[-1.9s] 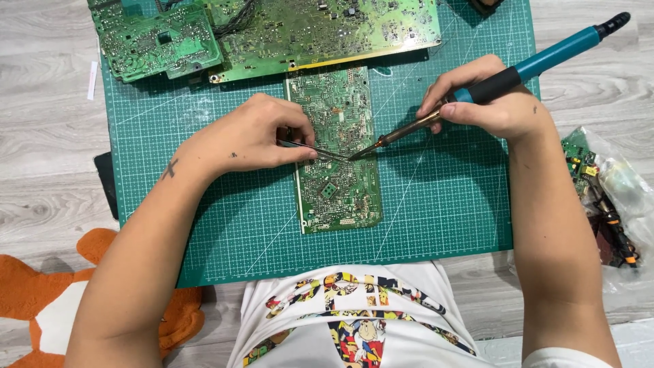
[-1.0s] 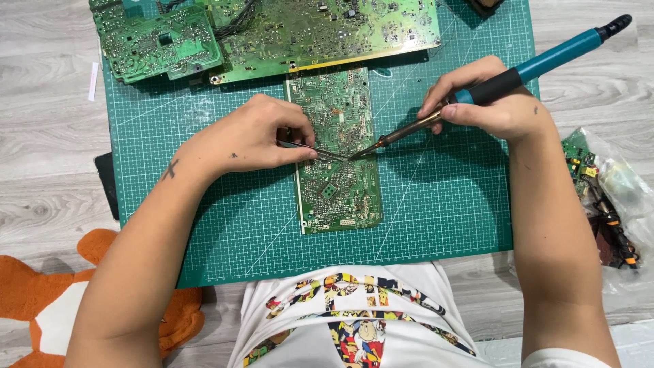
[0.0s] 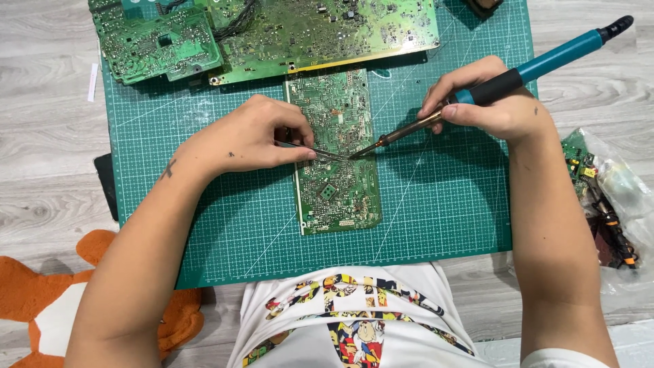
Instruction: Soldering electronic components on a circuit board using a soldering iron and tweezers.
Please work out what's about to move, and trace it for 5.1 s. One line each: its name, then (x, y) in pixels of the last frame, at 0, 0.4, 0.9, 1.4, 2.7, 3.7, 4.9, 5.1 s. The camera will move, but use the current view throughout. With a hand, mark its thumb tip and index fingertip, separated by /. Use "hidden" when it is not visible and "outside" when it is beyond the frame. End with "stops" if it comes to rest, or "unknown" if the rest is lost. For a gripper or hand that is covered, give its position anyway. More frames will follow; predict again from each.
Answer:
teal and black soldering iron: (488, 91) (491, 90) (492, 89) (492, 88) (478, 94) (474, 95) (465, 87) (464, 87)
metal tweezers: (310, 150) (308, 149) (306, 149) (307, 148) (303, 153) (302, 151) (286, 124) (285, 125)
left hand: (311, 157)/(308, 149) (308, 157)/(305, 149) (308, 158)/(305, 150) (308, 157)/(305, 149) (298, 159)/(293, 155) (299, 159)/(296, 153) (276, 131)/(279, 125) (277, 132)/(280, 126)
right hand: (446, 120)/(427, 113) (445, 118)/(429, 110) (446, 115)/(431, 107) (445, 115)/(429, 107) (437, 121)/(418, 114) (432, 122)/(413, 114) (418, 102)/(404, 89) (418, 102)/(405, 90)

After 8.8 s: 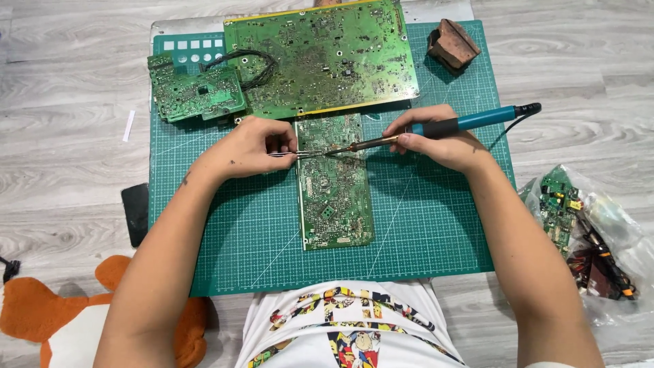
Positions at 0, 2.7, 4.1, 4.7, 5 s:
teal and black soldering iron: (433, 130) (435, 121) (436, 123) (436, 123) (433, 105)
left hand: (290, 160)/(289, 155) (500, 179)/(517, 172) (488, 316)/(536, 309) (261, 101)/(285, 102) (302, 153)/(295, 141)
right hand: (399, 136)/(389, 133) (404, 131)/(389, 128) (403, 134)/(387, 128) (397, 129)/(384, 128) (392, 118)/(384, 121)

